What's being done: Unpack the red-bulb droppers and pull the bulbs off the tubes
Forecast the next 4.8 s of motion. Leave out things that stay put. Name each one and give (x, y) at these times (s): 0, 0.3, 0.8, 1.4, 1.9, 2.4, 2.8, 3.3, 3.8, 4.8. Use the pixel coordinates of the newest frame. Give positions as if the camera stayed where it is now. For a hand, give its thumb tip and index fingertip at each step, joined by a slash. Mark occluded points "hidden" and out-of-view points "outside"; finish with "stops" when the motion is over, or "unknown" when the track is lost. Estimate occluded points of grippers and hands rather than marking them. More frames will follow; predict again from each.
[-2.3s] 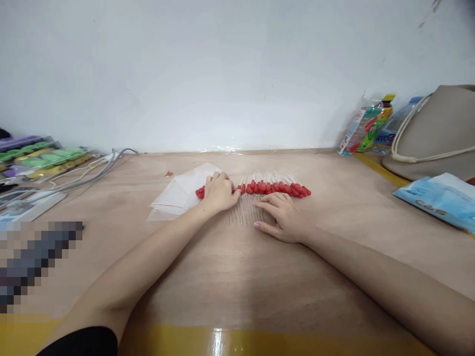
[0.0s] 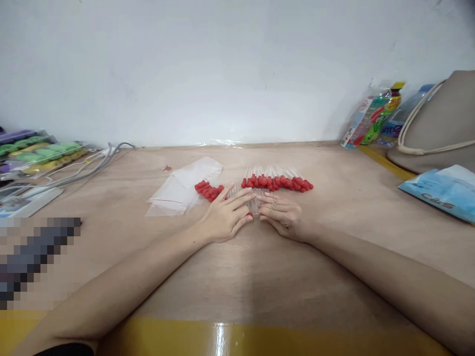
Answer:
red dropper bulb: (250, 215) (248, 215) (224, 191) (200, 181) hidden hidden hidden hidden hidden hidden
clear dropper tube: (257, 216) (257, 215) (268, 198) (263, 197) hidden hidden hidden hidden hidden hidden
red dropper bulb: (244, 184) (244, 184) (244, 184) (244, 184) (243, 184) (236, 166) (243, 202) (249, 206) stops
clear dropper tube: hidden hidden hidden hidden hidden (241, 152) (257, 202) (255, 206) (255, 206) (254, 210)
left hand: (251, 217)/(247, 217) (249, 217)/(246, 217) (226, 192)/(228, 193) (212, 181)/(209, 180) (244, 179)/(236, 183) (235, 169)/(230, 173) (239, 203)/(236, 205) (251, 209)/(254, 200) (250, 206)/(254, 203) (247, 211)/(251, 211)
right hand: (264, 219)/(255, 214) (265, 219)/(256, 214) (272, 202)/(265, 199) (267, 201)/(264, 201) (257, 221)/(253, 200) (266, 203)/(266, 182) (261, 208)/(254, 190) (262, 208)/(250, 201) (258, 208)/(251, 205) (260, 213)/(252, 210)

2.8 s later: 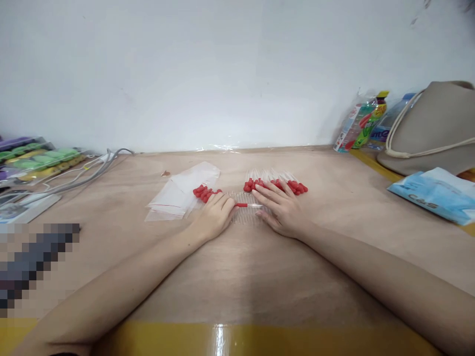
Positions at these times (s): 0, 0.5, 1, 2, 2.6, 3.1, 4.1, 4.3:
red dropper bulb: (241, 206) (246, 210) (246, 210) (245, 213) (220, 194) (199, 179) hidden hidden
clear dropper tube: (255, 206) (253, 210) (252, 210) (252, 213) (259, 208) (259, 196) hidden hidden
left hand: (237, 207)/(234, 209) (249, 213)/(252, 204) (248, 210)/(252, 206) (246, 214)/(249, 214) (233, 211)/(235, 210) (203, 182)/(208, 172) (206, 174)/(206, 175) (232, 180)/(228, 181)
right hand: (259, 212)/(251, 194) (259, 212)/(248, 205) (256, 212)/(249, 209) (258, 216)/(250, 214) (265, 209)/(257, 205) (266, 200)/(262, 201) (253, 215)/(255, 205) (256, 210)/(258, 205)

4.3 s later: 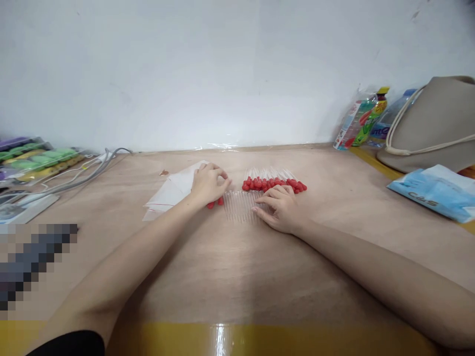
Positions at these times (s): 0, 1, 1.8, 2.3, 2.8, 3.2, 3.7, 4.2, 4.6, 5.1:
red dropper bulb: (245, 187) (234, 203) (242, 208) (247, 211) (243, 214) (242, 215) (199, 175) (198, 182) hidden hidden
clear dropper tube: hidden (249, 203) (250, 208) (252, 211) (250, 214) (251, 213) (258, 192) (261, 198) hidden hidden
left hand: (231, 178)/(227, 180) (230, 204)/(228, 204) (249, 211)/(253, 204) (247, 211)/(251, 208) (243, 213)/(249, 210) (241, 213)/(246, 208) (204, 176)/(207, 174) (205, 178)/(201, 179) (234, 179)/(228, 182) (246, 182)/(240, 190)
right hand: (255, 209)/(256, 204) (255, 213)/(252, 189) (254, 211)/(248, 207) (255, 213)/(246, 209) (258, 215)/(247, 212) (260, 214)/(250, 212) (269, 199)/(260, 190) (264, 201)/(262, 200) (254, 216)/(254, 203) (256, 208)/(256, 205)

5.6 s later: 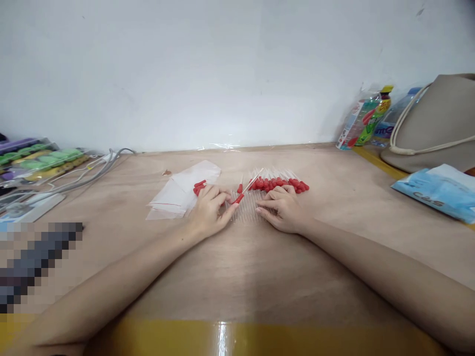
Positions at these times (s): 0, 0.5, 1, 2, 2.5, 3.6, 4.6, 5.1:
red dropper bulb: (239, 199) (238, 203) (244, 204) (248, 211) (246, 214) (233, 210) hidden hidden
clear dropper tube: (251, 184) (255, 203) (256, 204) (254, 212) (253, 214) (268, 203) hidden hidden
left hand: (236, 203)/(231, 204) (234, 205)/(232, 204) (237, 206)/(237, 208) (250, 213)/(250, 213) (248, 218)/(249, 218) (233, 212)/(239, 210) (228, 179)/(222, 181) (240, 184)/(232, 188)
right hand: (257, 210)/(256, 207) (282, 200)/(270, 185) (258, 207)/(250, 200) (259, 214)/(250, 210) (262, 219)/(250, 214) (274, 208)/(264, 200) (261, 212)/(259, 203) (259, 212)/(256, 200)

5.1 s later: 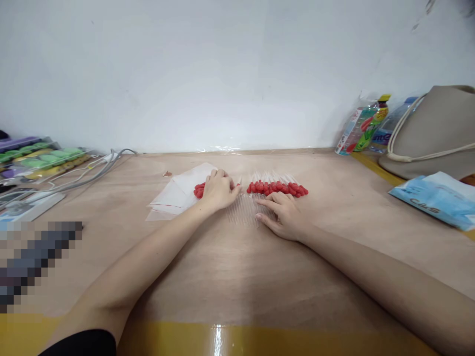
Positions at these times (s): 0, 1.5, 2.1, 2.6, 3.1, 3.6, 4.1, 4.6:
red dropper bulb: (239, 188) hidden (241, 215) (211, 184) (203, 181) hidden hidden hidden
clear dropper tube: hidden (250, 211) (248, 215) (256, 195) (258, 201) hidden hidden hidden
red dropper bulb: hidden hidden hidden hidden (249, 190) (249, 190) (249, 186) (242, 181)
left hand: (241, 186)/(233, 191) (248, 215)/(252, 210) (239, 217)/(242, 216) (211, 187)/(217, 183) (207, 182)/(201, 181) (207, 175)/(202, 179) (254, 191)/(247, 190) (237, 184)/(237, 186)
right hand: (259, 215)/(256, 203) (256, 213)/(249, 211) (260, 219)/(249, 214) (267, 204)/(258, 193) (261, 206)/(258, 204) (252, 220)/(253, 202) (262, 205)/(261, 202) (266, 200)/(266, 185)

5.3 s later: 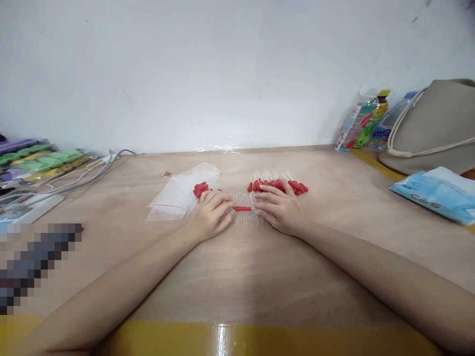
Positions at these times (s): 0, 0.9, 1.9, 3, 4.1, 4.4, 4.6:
red dropper bulb: (243, 209) (249, 210) (230, 203) hidden hidden hidden hidden
clear dropper tube: (258, 209) (254, 212) (266, 201) hidden hidden hidden hidden
red-bulb dropper: hidden (250, 185) (250, 185) (249, 184) (231, 187) (242, 197) (245, 202)
left hand: (230, 212)/(235, 207) (250, 214)/(252, 212) (230, 203)/(232, 201) (249, 182)/(244, 185) (227, 196)/(225, 198) (234, 204)/(230, 204) (239, 205)/(234, 206)
right hand: (257, 211)/(253, 208) (258, 214)/(252, 212) (270, 203)/(264, 201) (254, 225)/(254, 204) (248, 223)/(252, 194) (259, 207)/(264, 184) (260, 205)/(258, 194)

